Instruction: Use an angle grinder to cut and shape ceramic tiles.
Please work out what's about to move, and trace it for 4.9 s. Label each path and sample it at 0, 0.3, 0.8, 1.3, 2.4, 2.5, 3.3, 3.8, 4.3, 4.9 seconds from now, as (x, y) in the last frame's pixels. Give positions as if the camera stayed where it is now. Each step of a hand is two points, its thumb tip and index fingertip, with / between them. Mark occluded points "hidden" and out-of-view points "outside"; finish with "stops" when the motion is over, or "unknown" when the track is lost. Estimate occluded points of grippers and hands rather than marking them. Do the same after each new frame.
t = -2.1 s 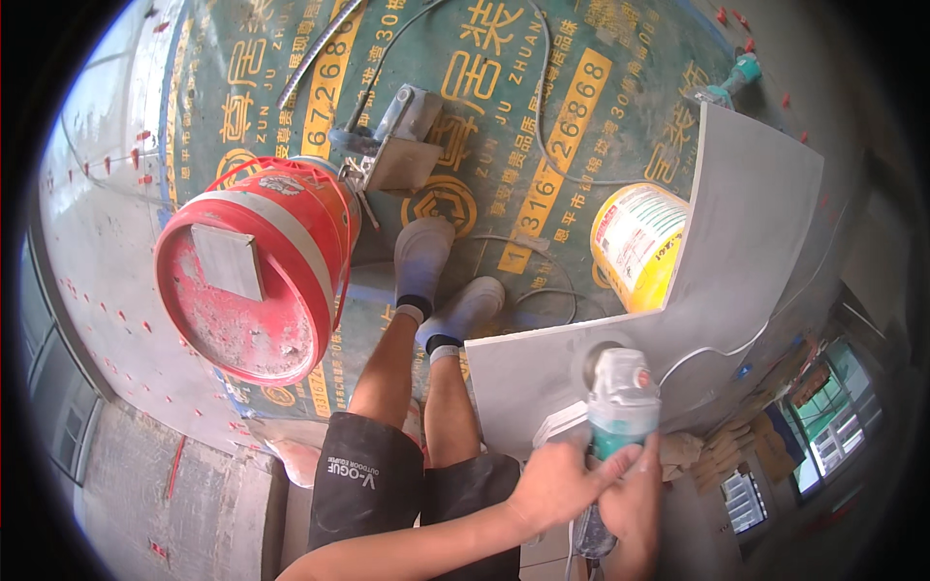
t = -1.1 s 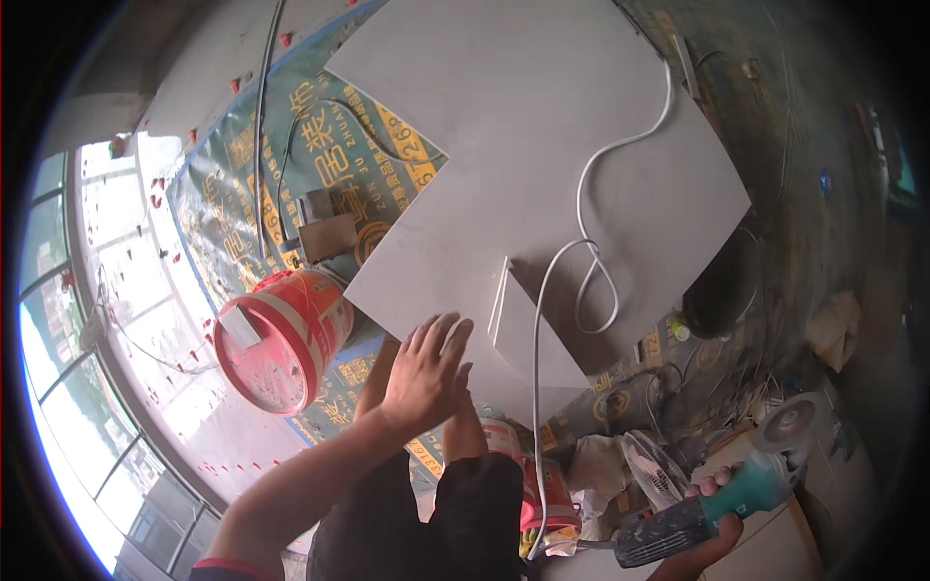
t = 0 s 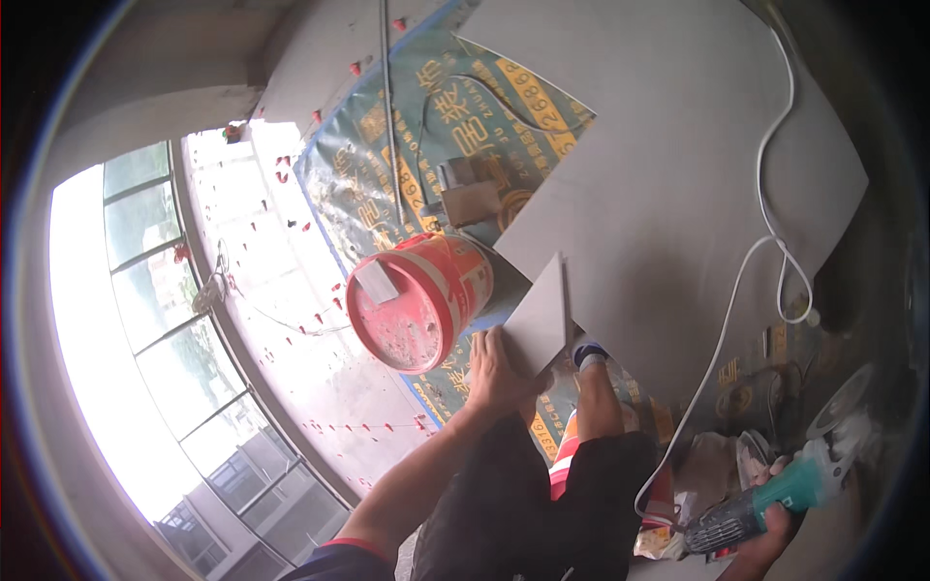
teal and white angle grinder: (788, 489) (644, 444) (518, 442) (801, 526) (474, 504) (434, 515) (493, 378) (489, 388) (480, 386) (479, 383)
grey trapezoid tile piece: (535, 322) (387, 357) (387, 331) (583, 239) (389, 359) (403, 348) (418, 323) (419, 332) stops
grey trapezoid tile piece: (535, 322) (387, 357) (386, 331) (579, 244) (552, 240) stops
grey trapezoid tile piece: (536, 322) (389, 356) (388, 331) (579, 246) (553, 242) stops
left hand: (527, 377)/(481, 328) (411, 386)/(368, 369) (399, 354)/(360, 324) (573, 267)/(559, 226) (419, 383)/(388, 355) (431, 374)/(391, 343) (400, 323)/(407, 320) (397, 327)/(409, 328) stops
right hand: (764, 503)/(787, 438) (618, 476)/(652, 398) (505, 470)/(528, 398) (768, 550)/(826, 474) (470, 525)/(457, 466) (426, 525)/(413, 476) (493, 395)/(488, 374) (485, 405)/(484, 382) stops

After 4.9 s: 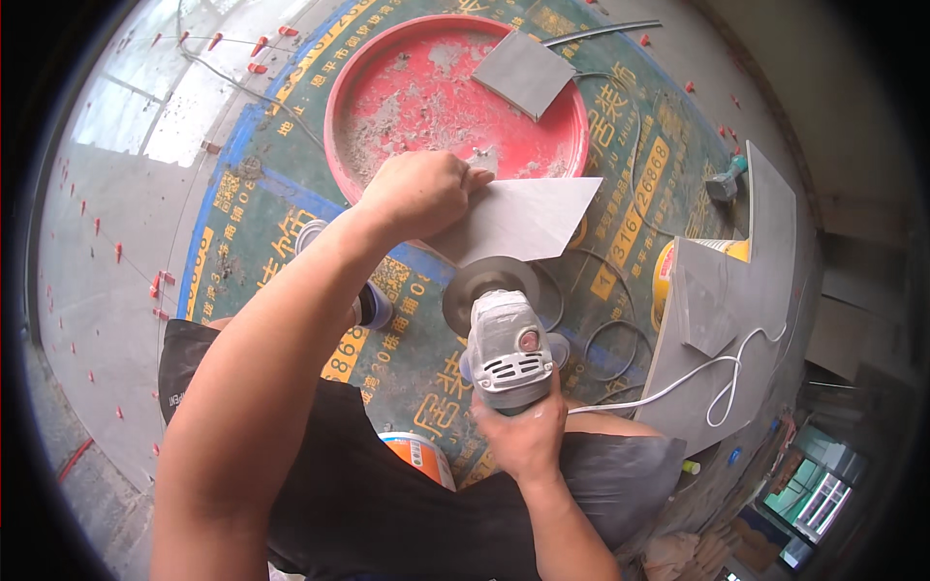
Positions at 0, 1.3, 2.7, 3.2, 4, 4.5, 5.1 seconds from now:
teal and white angle grinder: (510, 363) (557, 361) (602, 378) (593, 393) (516, 419) (539, 409) (532, 414)
grey trapezoid tile piece: (506, 221) (506, 224) (521, 168) (497, 184) (523, 186) (522, 197) (524, 206)
left hand: (484, 176)/(456, 197) (484, 176)/(454, 197) (481, 188)/(464, 204) (488, 160)/(493, 172) (527, 152)/(529, 157) (527, 164)/(524, 161) (534, 171)/(527, 172)
right hand: (476, 397)/(514, 360) (516, 382)/(534, 357) (577, 384)/(599, 357) (553, 419)/(575, 378) (476, 470)/(510, 409) (492, 452)/(525, 397) (493, 462)/(521, 409)

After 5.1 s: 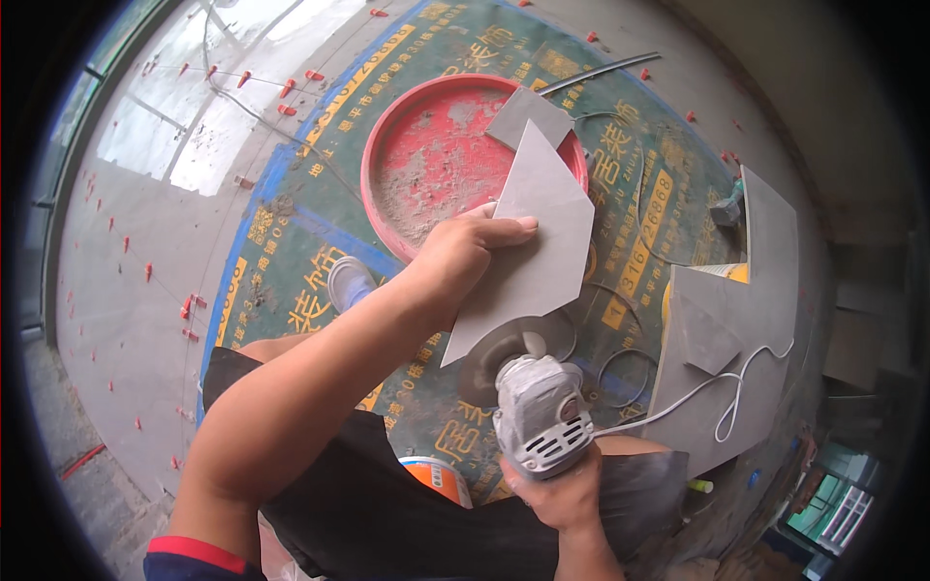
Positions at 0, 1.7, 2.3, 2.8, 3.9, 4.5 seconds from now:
teal and white angle grinder: (541, 424) (561, 415) (527, 431) (607, 399) (555, 384) (533, 365)
grey trapezoid tile piece: (530, 247) (529, 247) (528, 247) (511, 241) stops
left hand: (536, 219)/(533, 218) (535, 223)/(529, 218) (529, 223)/(527, 219) (509, 224)/(514, 222) (471, 301)/(516, 211) (474, 287)/(520, 203)
right hand: (507, 466)/(531, 420) (522, 456)/(541, 412) (492, 481)/(522, 422) (590, 409)/(596, 382) (524, 399)/(550, 379) (506, 386)/(539, 359)

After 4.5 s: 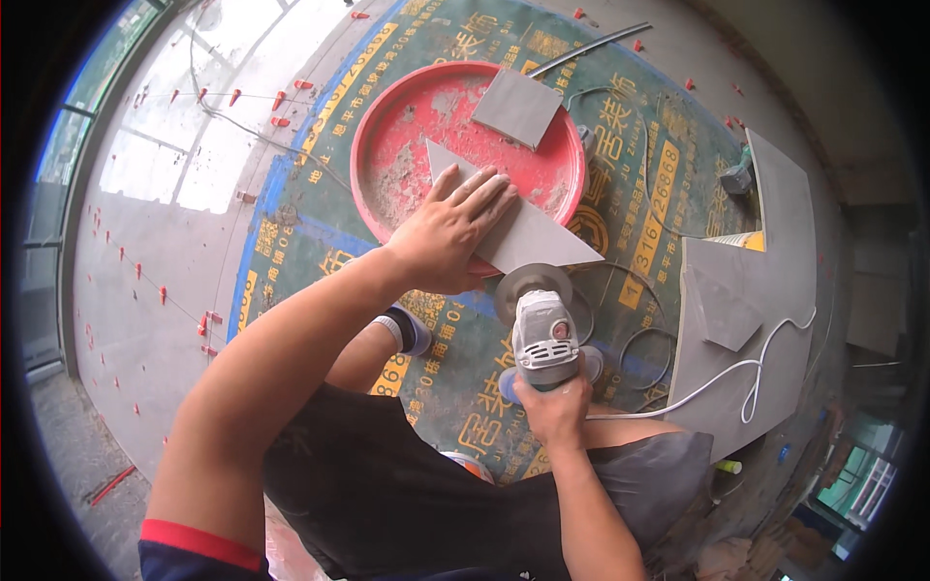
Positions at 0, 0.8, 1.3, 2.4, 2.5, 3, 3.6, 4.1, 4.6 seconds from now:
teal and white angle grinder: (545, 353) (577, 343) (557, 345) (602, 349) (614, 352) (634, 364) (577, 371) (554, 388) (540, 380)
grey trapezoid tile piece: (509, 225) (506, 226) (507, 225) (497, 226) (493, 224) (481, 191) (523, 221) (529, 226) (533, 226)
left hand: (479, 278)/(515, 187) (477, 268)/(512, 187) (474, 274)/(513, 184) (483, 285)/(492, 181) (496, 247)/(441, 173) (443, 133)/(443, 146) (537, 178)/(515, 160) (538, 191)/(509, 197) (552, 194)/(513, 198)
right hand: (519, 377)/(552, 347) (543, 362)/(568, 342) (526, 368)/(556, 345) (578, 349)/(603, 328) (588, 351)/(611, 329) (615, 361)/(636, 338) (546, 388)/(566, 363) (527, 413)/(550, 380) (521, 412)/(548, 378)

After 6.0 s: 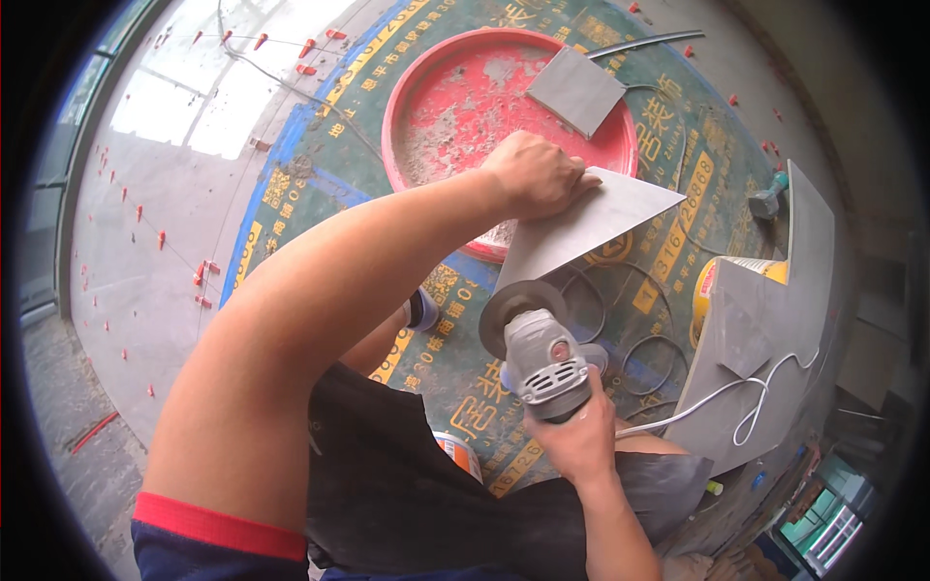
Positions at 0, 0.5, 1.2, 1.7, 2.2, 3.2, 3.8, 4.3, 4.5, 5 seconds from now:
teal and white angle grinder: (546, 372) (586, 350) (629, 331) (636, 314) (676, 293) (678, 291) (591, 340) (622, 333) (586, 349) (613, 330)
right hand: (530, 405)/(564, 372) (559, 389)/(589, 353) (597, 360)/(615, 330) (607, 343)/(623, 314) (654, 304)/(655, 293) (654, 304)/(658, 291) (564, 380)/(598, 350) (590, 365)/(612, 331) (558, 386)/(591, 351) (584, 368)/(610, 330)

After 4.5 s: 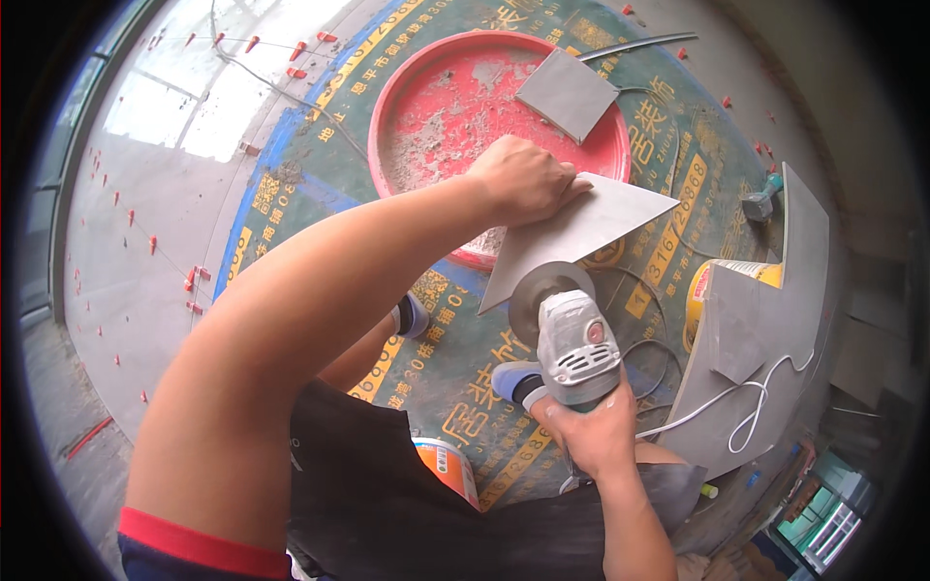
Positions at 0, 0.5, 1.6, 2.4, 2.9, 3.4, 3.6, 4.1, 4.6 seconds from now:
teal and white angle grinder: (577, 357) (605, 338) (754, 391) (774, 407) (773, 439) (772, 444) (764, 438) (656, 400) (578, 390)
grey trapezoid tile piece: (564, 228) (563, 228) (532, 66) (482, 71) (496, 84) stops
grey trapezoid tile piece: (735, 341) (735, 341) (735, 341) (735, 341) (739, 352) (725, 321) (632, 259) (577, 240) (553, 231)
left hand: (589, 189)/(543, 190) (589, 187)/(546, 190) (514, 116)/(498, 45) (483, 87)/(456, 28) (690, 373)/(734, 307) (675, 337)/(727, 260) (568, 291)/(597, 188) (529, 276)/(558, 204) (548, 205)/(523, 202)
right hand: (549, 395)/(582, 359) (575, 376)/(602, 337) (754, 394)/(755, 359) (775, 411)/(772, 382) (787, 438)/(782, 410) (786, 448)/(785, 412) (773, 446)/(774, 404) (633, 412)/(650, 376) (538, 405)/(570, 377)

